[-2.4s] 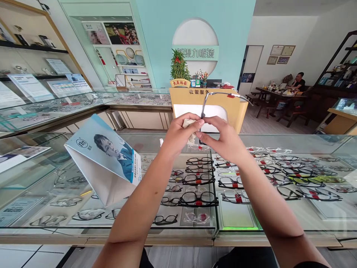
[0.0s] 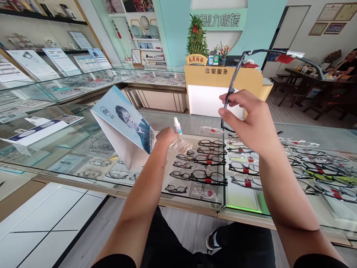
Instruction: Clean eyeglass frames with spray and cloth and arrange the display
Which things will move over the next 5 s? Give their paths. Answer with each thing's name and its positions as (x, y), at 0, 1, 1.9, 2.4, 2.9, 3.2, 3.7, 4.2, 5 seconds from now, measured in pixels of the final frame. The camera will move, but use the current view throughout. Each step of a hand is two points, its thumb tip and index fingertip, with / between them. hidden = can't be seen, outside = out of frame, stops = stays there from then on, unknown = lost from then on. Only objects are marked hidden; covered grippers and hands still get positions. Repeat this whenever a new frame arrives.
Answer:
dark-framed eyeglasses with red tag: (265, 56) (231, 117) (215, 132) (220, 129) (224, 128) (225, 126) (226, 127) (225, 127) (223, 128)
small white spray bottle: (178, 127) (189, 127) (200, 134) (203, 136) (209, 140) (201, 135) (172, 121) (170, 124) (171, 126)
left hand: (182, 132)/(178, 129) (186, 108)/(195, 126) (202, 119)/(202, 141) (207, 124)/(203, 145) (215, 133)/(203, 151) (203, 123)/(202, 142) (177, 125)/(175, 122) (174, 126)/(167, 118) (182, 141)/(180, 135)
right hand: (221, 111)/(218, 105) (219, 136)/(217, 136) (212, 141)/(202, 143) (219, 134)/(210, 136) (223, 131)/(213, 132) (226, 130)/(215, 131) (227, 130)/(217, 131) (226, 130)/(216, 133) (224, 132)/(216, 135)

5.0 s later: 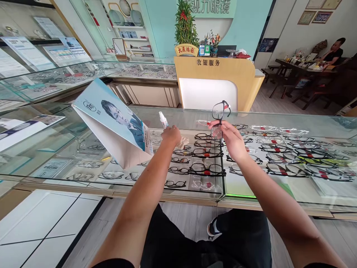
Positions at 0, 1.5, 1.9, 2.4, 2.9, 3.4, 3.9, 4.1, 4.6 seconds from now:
dark-framed eyeglasses with red tag: (219, 120) (216, 123) (216, 123) (211, 126) (212, 127) (210, 128) stops
cream cleaning cloth: (182, 141) (205, 123) (205, 121) (205, 118) (213, 116) (212, 118) (209, 120) stops
left hand: (177, 136)/(175, 130) (203, 117)/(198, 123) (201, 115)/(195, 121) (202, 115)/(194, 121) (206, 118)/(203, 123) (210, 122)/(204, 116) (210, 128)/(207, 127) (212, 127)/(208, 127) (202, 117)/(201, 125)
right hand: (220, 124)/(212, 127) (215, 127)/(209, 131) (216, 126)/(210, 131) (210, 131)/(206, 137) (208, 130)/(204, 138) (208, 133)/(206, 140) (211, 134)/(206, 137) (210, 135)/(207, 141) (212, 134)/(209, 144)

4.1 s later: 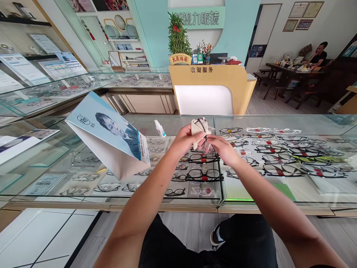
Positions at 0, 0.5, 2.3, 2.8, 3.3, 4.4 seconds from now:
dark-framed eyeglasses with red tag: (205, 136) (205, 136) (206, 136) (203, 138) (218, 123) (213, 127)
cream cleaning cloth: (199, 130) (198, 130) (199, 131) (197, 132) (202, 133) (209, 139)
left hand: (206, 133)/(203, 133) (195, 124)/(196, 132) (197, 126)/(198, 133) (199, 124)/(198, 134) (199, 126)/(203, 131) (215, 145)/(216, 136)
right hand: (205, 140)/(203, 146) (207, 140)/(204, 150) (208, 138)/(205, 149) (203, 141)/(201, 152) (220, 127)/(214, 135) (215, 129)/(210, 132)

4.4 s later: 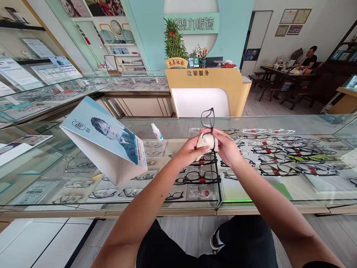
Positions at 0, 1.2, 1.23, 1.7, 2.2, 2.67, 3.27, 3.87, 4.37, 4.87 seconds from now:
dark-framed eyeglasses with red tag: (209, 130) (210, 130) (210, 130) (208, 130) (211, 131) (209, 131) (222, 123) (210, 135) (207, 139) (215, 62)
cream cleaning cloth: (206, 141) (207, 144) (207, 144) (203, 146) (206, 146) (206, 146) (188, 133) (191, 141) (193, 143) (176, 93)
left hand: (212, 147)/(212, 138) (212, 142)/(212, 143) (212, 142)/(212, 143) (213, 141)/(209, 140) (208, 138)/(208, 147) (215, 144)/(211, 144) (192, 126)/(194, 128) (205, 143)/(192, 120) (208, 144)/(200, 125) (202, 86)/(169, 49)
right hand: (211, 131)/(207, 134) (212, 130)/(207, 136) (212, 130)/(207, 135) (208, 133)/(199, 138) (211, 130)/(202, 136) (210, 131)/(198, 137) (224, 122)/(213, 128) (213, 133)/(214, 146) (212, 138)/(215, 150) (240, 93)/(263, 36)

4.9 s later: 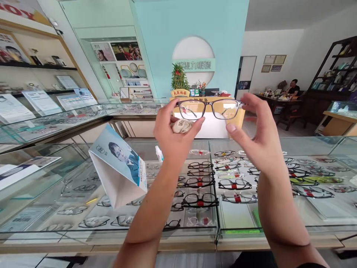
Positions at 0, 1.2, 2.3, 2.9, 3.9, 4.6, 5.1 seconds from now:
dark-framed eyeglasses with red tag: (208, 109) (205, 117) (207, 118) (207, 118) (206, 113) stops
cream cleaning cloth: (181, 127) (180, 131) (185, 133) (185, 134) (181, 129) stops
right hand: (225, 129)/(236, 96) (217, 126)/(227, 103) (217, 126)/(224, 109) (217, 127)/(224, 111) (219, 125)/(232, 100) (222, 123)/(232, 99) (222, 123)/(231, 98)

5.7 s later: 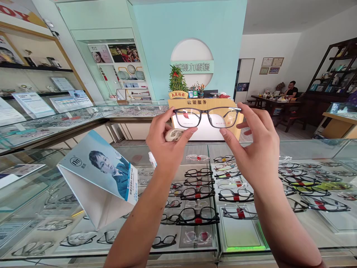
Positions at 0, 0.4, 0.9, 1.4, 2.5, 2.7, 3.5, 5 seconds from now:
cream cleaning cloth: (173, 135) (174, 135) (174, 137) (174, 136) (178, 138) (179, 139) (180, 138) (170, 136)
right hand: (223, 129)/(233, 102) (223, 129)/(232, 103) (224, 128)/(230, 104) (224, 129)/(231, 103) (226, 128)/(231, 104) (225, 128)/(230, 106) (225, 128)/(228, 107) (241, 117)/(235, 110)

